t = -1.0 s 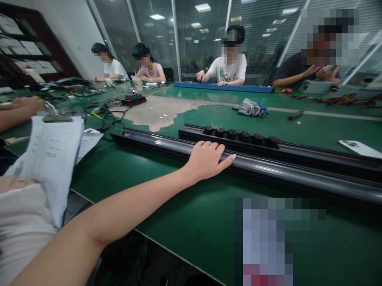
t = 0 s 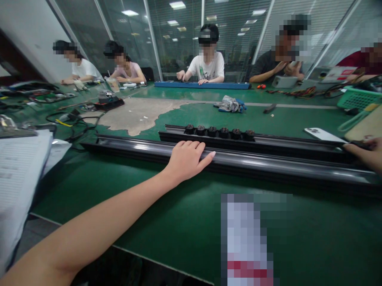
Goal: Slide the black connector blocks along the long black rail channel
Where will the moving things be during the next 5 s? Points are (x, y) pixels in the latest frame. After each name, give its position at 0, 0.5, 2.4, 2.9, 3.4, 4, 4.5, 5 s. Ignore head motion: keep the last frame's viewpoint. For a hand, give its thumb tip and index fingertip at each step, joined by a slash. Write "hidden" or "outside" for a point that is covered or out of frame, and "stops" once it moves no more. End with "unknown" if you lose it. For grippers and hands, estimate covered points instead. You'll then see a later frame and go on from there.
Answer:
right hand: (344, 146)/(357, 155) (344, 146)/(356, 155) (347, 147)/(352, 144) (347, 146)/(351, 146) (347, 146)/(353, 146) (347, 146)/(354, 146) (347, 146)/(357, 146) (347, 145)/(359, 147)

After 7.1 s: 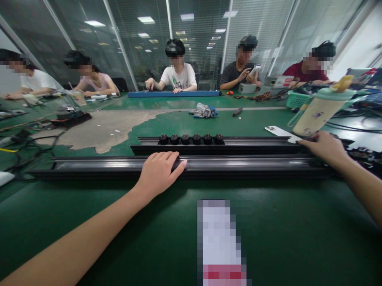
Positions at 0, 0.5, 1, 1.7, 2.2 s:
right hand: (298, 142)/(308, 142) (297, 142)/(308, 149) (309, 134)/(322, 131) (244, 131)/(244, 131) (226, 136)/(225, 136)

